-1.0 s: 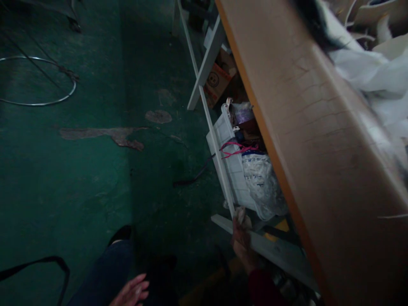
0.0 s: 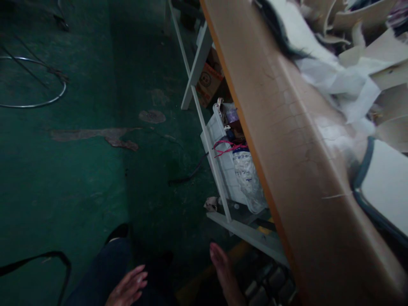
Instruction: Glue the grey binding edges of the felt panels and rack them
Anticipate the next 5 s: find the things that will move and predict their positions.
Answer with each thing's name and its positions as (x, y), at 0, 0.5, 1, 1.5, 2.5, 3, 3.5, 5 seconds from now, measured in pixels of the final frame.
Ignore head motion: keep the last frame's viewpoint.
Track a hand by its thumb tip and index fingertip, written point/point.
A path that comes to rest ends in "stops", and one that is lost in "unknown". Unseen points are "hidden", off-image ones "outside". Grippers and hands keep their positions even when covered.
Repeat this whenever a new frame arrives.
left hand: (140, 272)/(142, 267) outside/(190, 258) unknown
right hand: (214, 250)/(209, 244) outside/(242, 273) unknown

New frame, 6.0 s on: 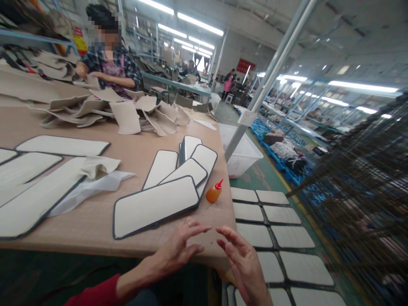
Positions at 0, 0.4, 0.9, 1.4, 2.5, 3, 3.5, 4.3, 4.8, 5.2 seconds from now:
off-white cloth piece: (99, 167) (99, 167) (99, 167) (99, 167) (110, 179) (122, 180) (116, 176) (124, 172) (128, 182) (123, 189)
left hand: (201, 246)/(214, 231) (203, 265)/(213, 238) (194, 258)/(203, 235) (105, 196)/(108, 188) (97, 169)/(102, 174) (83, 174)/(105, 171) (99, 175)/(119, 172) (123, 171)/(123, 171) (122, 179)/(134, 183) (130, 196)/(132, 191)
right hand: (226, 242)/(221, 230) (208, 237)/(201, 231) (198, 228)/(193, 226) (167, 217)/(168, 208) (111, 186)/(111, 165) (128, 169)/(128, 176) (123, 187)/(119, 170) (118, 188)/(126, 176) (129, 183)/(153, 159) (135, 188)/(106, 174)

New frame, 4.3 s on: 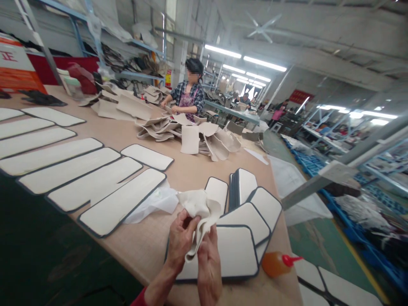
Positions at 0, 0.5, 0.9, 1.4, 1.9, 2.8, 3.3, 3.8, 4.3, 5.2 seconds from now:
off-white cloth piece: (200, 216) (205, 233) (203, 243) (201, 226) (212, 235) (191, 218) (200, 223) (234, 199) (141, 223) (141, 223)
left hand: (202, 217)/(200, 214) (208, 235)/(212, 238) (209, 259)/(210, 250) (201, 227)/(205, 217) (215, 243)/(217, 241) (196, 224)/(197, 218) (194, 226)/(197, 224) (161, 214)/(186, 207) (156, 210)/(172, 203) (257, 270)/(258, 253)
right hand: (201, 243)/(201, 221) (206, 236)/(227, 206) (215, 249)/(200, 228) (263, 241)/(235, 229) (226, 247)/(215, 265) (239, 240)/(236, 226) (213, 246)/(207, 242) (244, 208)/(250, 207) (195, 186)/(199, 184) (275, 263)/(294, 263)

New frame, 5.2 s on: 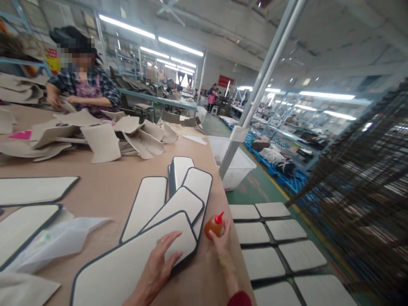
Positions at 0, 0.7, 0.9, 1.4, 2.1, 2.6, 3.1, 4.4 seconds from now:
orange glue bottle with red nozzle: (214, 228) (254, 252) (276, 272) outside (261, 302) (233, 286) (240, 288) (237, 273)
long felt panel with grey binding: (131, 266) (131, 266) (131, 266) (131, 266) (131, 266) (131, 266) (131, 266) (139, 273)
left hand: (182, 251)/(183, 233) (253, 257)/(244, 232) (270, 283)/(261, 246) outside/(261, 265) outside (208, 299)/outside (224, 298)/(219, 297) (157, 249)/(158, 231)
right hand: (210, 228)/(227, 217) (242, 269)/(256, 241) (271, 281)/(244, 276) outside/(261, 285) (264, 294)/(243, 281) (247, 273)/(236, 270) (248, 288)/(228, 270) (253, 270)/(236, 262)

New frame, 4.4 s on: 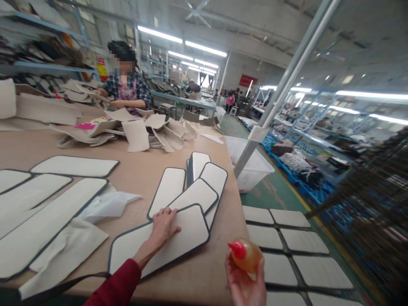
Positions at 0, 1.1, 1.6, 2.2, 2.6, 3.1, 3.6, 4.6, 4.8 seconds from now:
orange glue bottle with red nozzle: (246, 256) (282, 266) outside outside outside outside outside outside outside
long felt panel with grey binding: (162, 241) (149, 245) (187, 206) outside outside outside outside outside outside
left hand: (176, 227)/(178, 213) (159, 205)/(158, 211) (163, 165)/(167, 170) outside outside outside outside outside outside
right hand: (261, 258)/(246, 249) (302, 275)/(281, 256) unknown

